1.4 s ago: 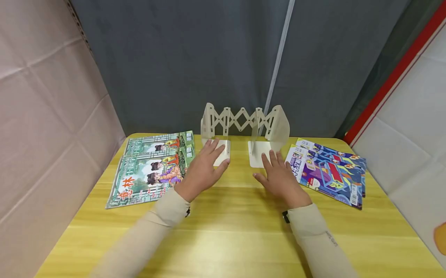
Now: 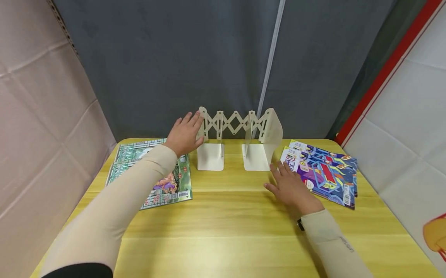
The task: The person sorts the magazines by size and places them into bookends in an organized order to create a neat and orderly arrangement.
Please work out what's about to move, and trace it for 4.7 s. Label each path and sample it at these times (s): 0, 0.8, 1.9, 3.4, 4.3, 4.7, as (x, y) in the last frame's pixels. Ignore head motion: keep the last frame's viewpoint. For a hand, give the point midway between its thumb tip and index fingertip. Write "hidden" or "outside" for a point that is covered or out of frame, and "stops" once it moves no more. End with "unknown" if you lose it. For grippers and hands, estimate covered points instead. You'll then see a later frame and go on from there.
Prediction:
right hand: (269, 175) (277, 176) (276, 171) (280, 171) (284, 167) (287, 163)

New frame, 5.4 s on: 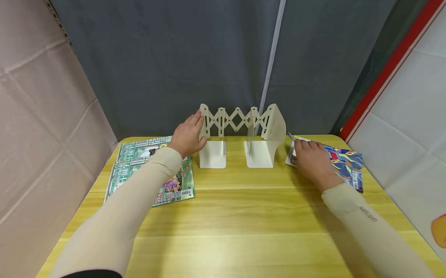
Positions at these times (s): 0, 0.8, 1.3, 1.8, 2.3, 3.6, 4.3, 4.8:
blue-purple magazine with yellow back: (329, 160) (296, 134) (298, 135) (296, 134) (292, 136) (262, 136) (250, 134) (243, 133)
right hand: (300, 148) (303, 143) (306, 141) (306, 142) (301, 142) (269, 139) (262, 134) (256, 132)

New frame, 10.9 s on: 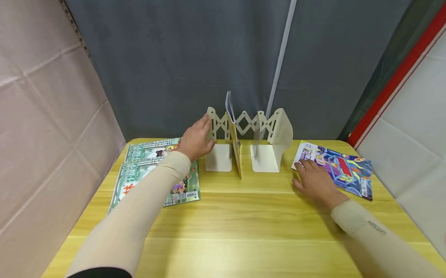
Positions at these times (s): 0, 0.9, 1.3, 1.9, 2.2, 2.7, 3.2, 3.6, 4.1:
blue-purple magazine with yellow back: (334, 168) (334, 168) (333, 167) (334, 167) (335, 167) (336, 168) (337, 166) (338, 165) (330, 157)
right hand: (295, 173) (299, 164) (299, 164) (299, 166) (304, 165) (303, 163) (307, 157) (311, 155) (316, 152)

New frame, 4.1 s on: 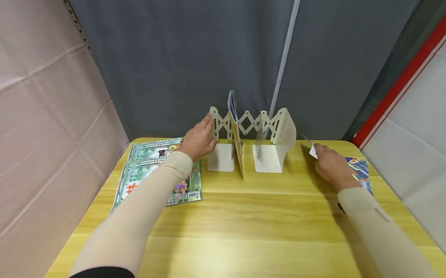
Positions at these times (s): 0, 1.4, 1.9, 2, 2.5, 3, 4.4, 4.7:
blue-purple magazine with yellow back: (334, 158) (309, 140) (308, 139) (308, 138) (308, 140) (309, 141) (278, 143) (271, 142)
right hand: (320, 153) (320, 147) (321, 144) (321, 144) (326, 143) (327, 143) (298, 140) (292, 141)

